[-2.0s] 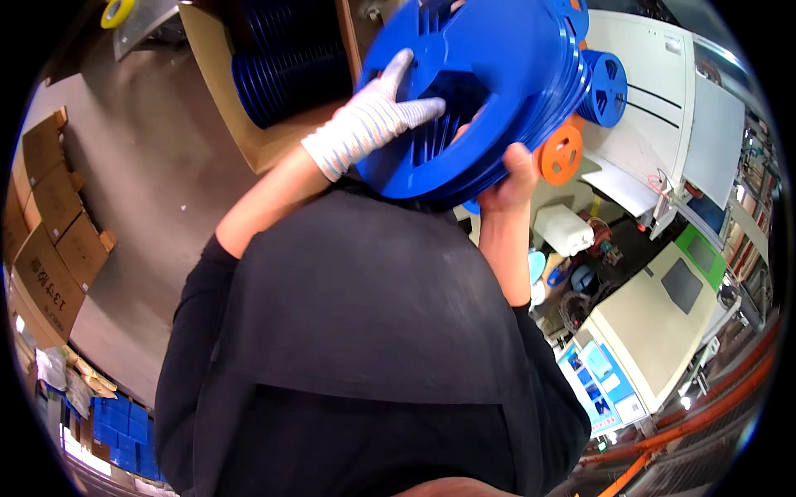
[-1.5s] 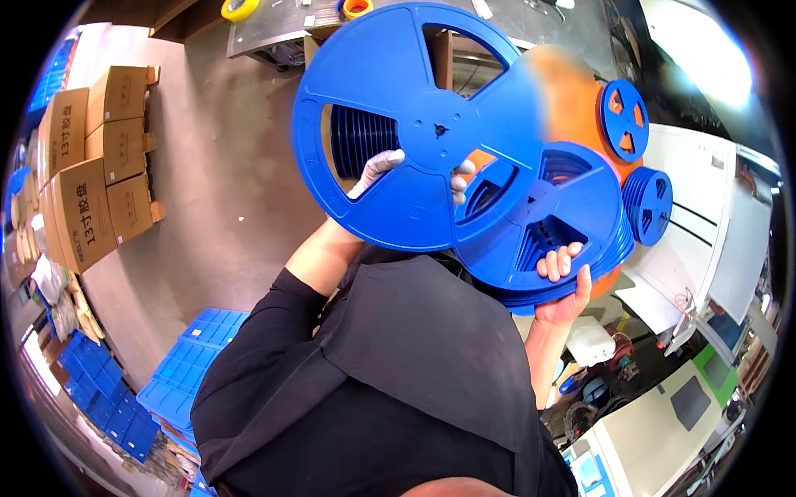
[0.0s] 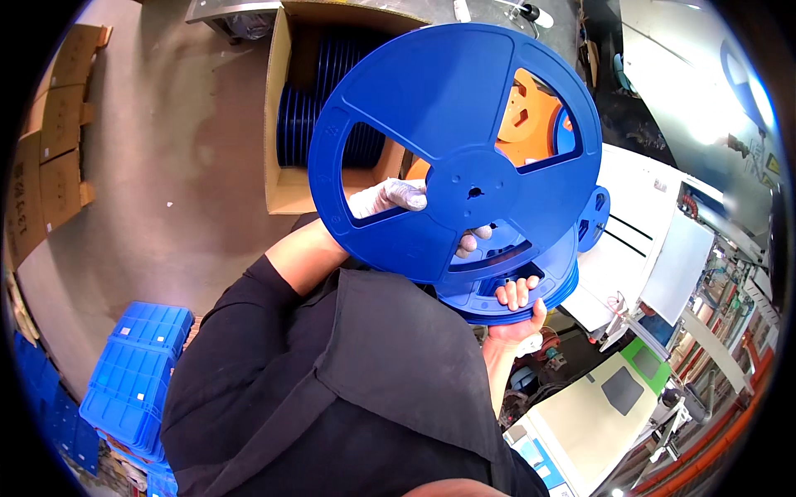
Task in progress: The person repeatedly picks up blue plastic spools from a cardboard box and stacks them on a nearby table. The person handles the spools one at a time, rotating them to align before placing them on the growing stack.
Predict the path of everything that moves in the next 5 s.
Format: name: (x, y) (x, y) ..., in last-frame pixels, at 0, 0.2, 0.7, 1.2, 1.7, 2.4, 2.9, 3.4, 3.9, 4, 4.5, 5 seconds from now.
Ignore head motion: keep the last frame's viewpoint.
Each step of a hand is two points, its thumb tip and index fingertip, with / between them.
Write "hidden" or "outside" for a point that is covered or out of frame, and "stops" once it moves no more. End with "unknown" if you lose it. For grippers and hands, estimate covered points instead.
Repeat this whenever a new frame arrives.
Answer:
stack of blue plastic spools: (512, 263) (513, 267) (513, 216) (509, 214) (500, 201) (490, 218) (493, 226) (470, 215) (440, 200) (436, 199) (434, 204) (451, 197)
blue plastic spool: (463, 168) (461, 170) (301, 93) (319, 108) (368, 151) (382, 136) (392, 132) (363, 100) (287, 117) (285, 101) (302, 87) (289, 124)
left hand: (431, 200)/(488, 200) (432, 198)/(483, 204) (257, 123)/(325, 101) (283, 142)/(344, 121) (384, 153)/(391, 124) (362, 173)/(406, 158) (350, 151)/(417, 158) (326, 104)/(393, 122) (305, 119)/(303, 115) (300, 108)/(296, 104) (314, 83)/(312, 89) (279, 156)/(279, 167)
right hand: (541, 301)/(534, 283) (541, 303)/(533, 286) (548, 326)/(543, 311) (554, 325)/(545, 309) (557, 282)/(545, 266) (518, 250)/(508, 238) (524, 259)/(514, 246) (521, 246)/(510, 233) (485, 242)/(473, 231) (473, 245)/(461, 235) (465, 250)/(454, 244) (521, 250)/(497, 242)

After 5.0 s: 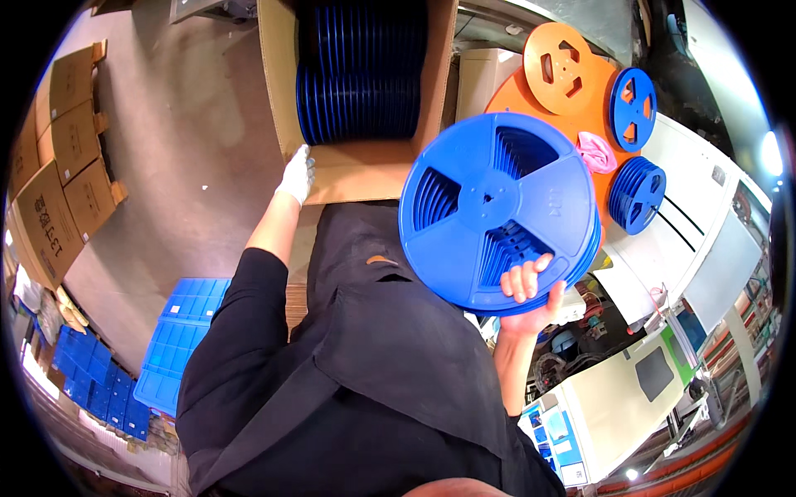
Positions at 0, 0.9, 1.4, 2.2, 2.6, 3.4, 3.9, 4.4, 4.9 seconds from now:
stack of blue plastic spools: (495, 209) (570, 252) (541, 276) (531, 279) (537, 274) (571, 280) (564, 300) (556, 244) (519, 169)
blue plastic spool: hidden (572, 243) (457, 179) (440, 165) (405, 163) (287, 164) (294, 167) (288, 169) (277, 170)
blue plastic spool: hidden hidden hidden hidden hidden (575, 297) (564, 321) (547, 242) (488, 163)
left hand: (304, 142)/(307, 149) (410, 142)/(407, 112) (453, 215)/(486, 194) (395, 162)/(482, 183) (353, 165)/(449, 161) (245, 218)/(326, 143) (258, 224)/(334, 147) (259, 217)/(330, 147) (259, 216)/(316, 153)
right hand: (568, 282)/(543, 268) (621, 344)/(604, 320) (576, 310)/(563, 281) (583, 316)/(568, 302) (593, 356)/(574, 333) (599, 392)/(588, 373) (592, 408)/(581, 390) (540, 231)/(545, 214) (470, 166)/(480, 156)

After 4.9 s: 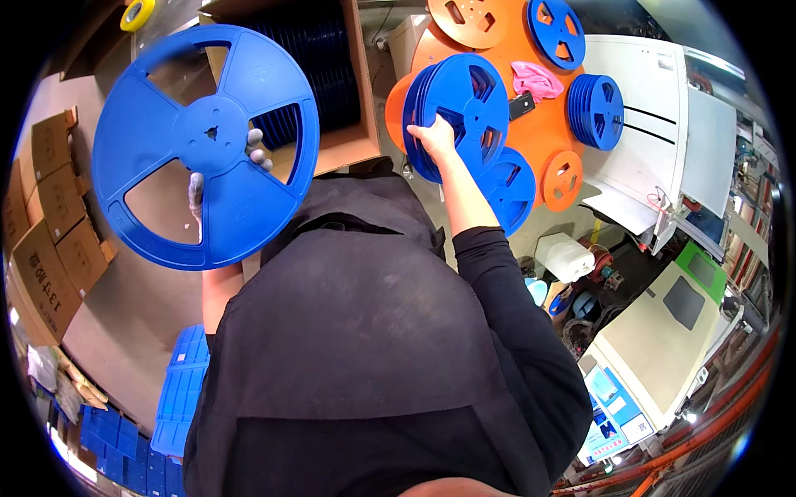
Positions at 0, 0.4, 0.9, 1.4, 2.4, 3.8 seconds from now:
stack of blue plastic spools: (458, 116) (490, 128) (496, 134) (469, 141) (471, 133) (421, 113)
blue plastic spool: (209, 139) (212, 131) (217, 128) (210, 123) (232, 135) hidden
left hand: (196, 176)/(242, 125) (194, 170)/(251, 111) (199, 162)/(267, 119) (196, 158)/(255, 111) (240, 139)/(254, 130) (356, 107)/(361, 88)
right hand: (409, 127)/(418, 117) (445, 133)/(454, 127) (574, 241)/(577, 204) (572, 253)/(575, 220) (576, 229)/(572, 186) (564, 186)/(519, 166)

